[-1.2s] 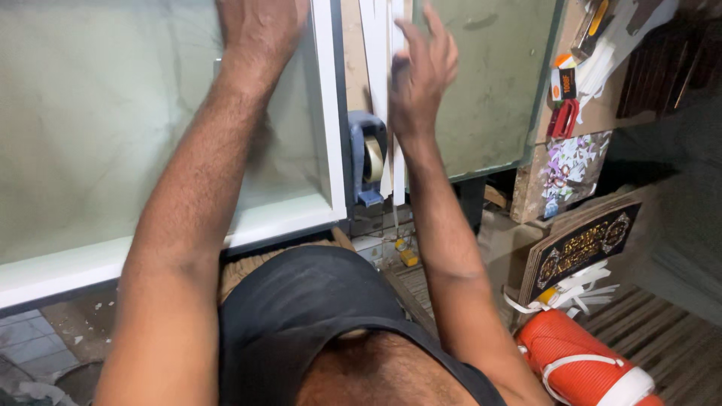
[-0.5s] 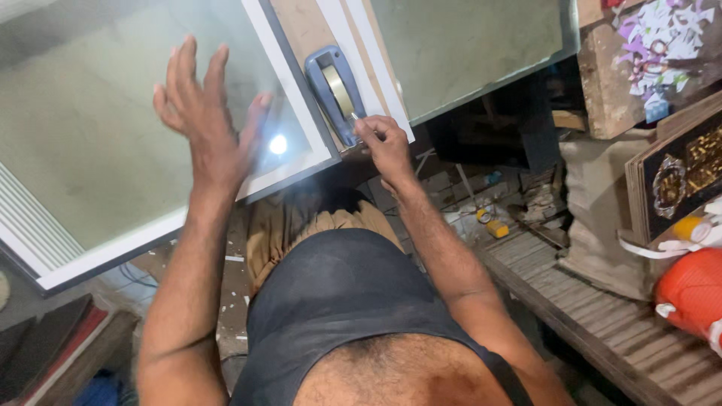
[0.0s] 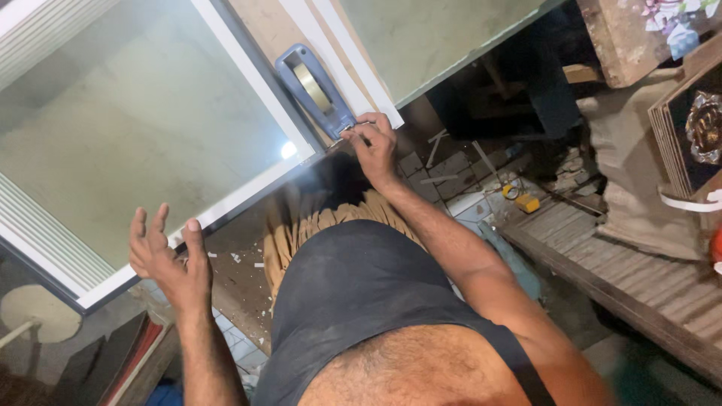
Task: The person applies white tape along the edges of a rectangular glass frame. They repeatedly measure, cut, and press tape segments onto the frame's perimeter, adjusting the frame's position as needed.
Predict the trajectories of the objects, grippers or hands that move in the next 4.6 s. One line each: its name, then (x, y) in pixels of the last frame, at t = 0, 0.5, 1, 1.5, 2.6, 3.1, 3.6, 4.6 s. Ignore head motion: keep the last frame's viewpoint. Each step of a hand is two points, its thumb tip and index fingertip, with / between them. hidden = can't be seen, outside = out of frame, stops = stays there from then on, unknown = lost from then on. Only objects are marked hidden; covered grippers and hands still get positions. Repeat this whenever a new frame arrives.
white tape strip: (331, 23) (331, 23) (328, 14) (259, 62) (0, 148) outside (1, 173) outside
left hand: (195, 222)/(166, 208) (229, 223)/(204, 204) (242, 229)/(218, 209) (267, 209)/(257, 182) (67, 237)/(32, 216) (60, 237)/(29, 217) (58, 237)/(25, 217) (87, 258)/(31, 220)
right hand: (345, 134)/(352, 133) (378, 127)/(394, 111) (391, 119)/(408, 96) (326, 176)/(337, 160) (89, 286)/(60, 278) (105, 276)/(67, 270) (113, 276)/(79, 270) (121, 272)/(88, 258)

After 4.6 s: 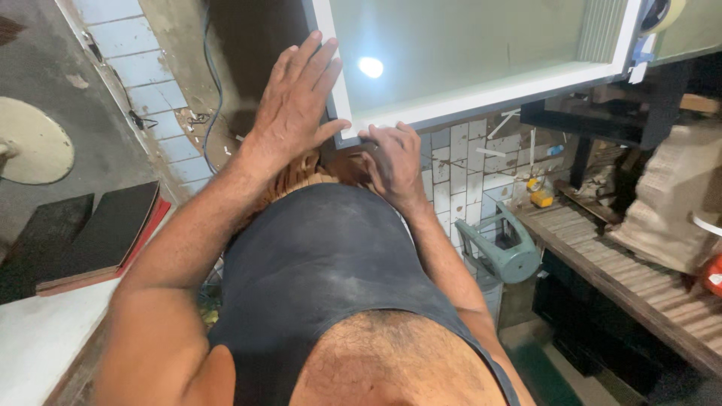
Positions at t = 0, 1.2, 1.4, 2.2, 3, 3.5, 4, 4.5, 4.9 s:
white tape strip: (324, 17) (324, 13) (324, 13) outside outside stops
small cutter blade: hidden (389, 128) (388, 128) hidden hidden (631, 54) (626, 46) (621, 45) (643, 68)
left hand: (344, 126)/(336, 63) (351, 129)/(340, 67) (352, 130)/(340, 68) (358, 128)/(349, 69) (337, 170)/(285, 105) (300, 142)/(251, 79) (294, 137)/(237, 75) (284, 137)/(228, 83) (309, 140)/(235, 78)
right hand: (367, 154)/(373, 127) (365, 137)/(381, 117) (362, 134)/(380, 120) (377, 142)/(372, 133) (419, 132)/(432, 111) (626, 35)/(625, 38) (620, 33)/(604, 43) (607, 49)/(609, 50) (630, 56)/(638, 55)

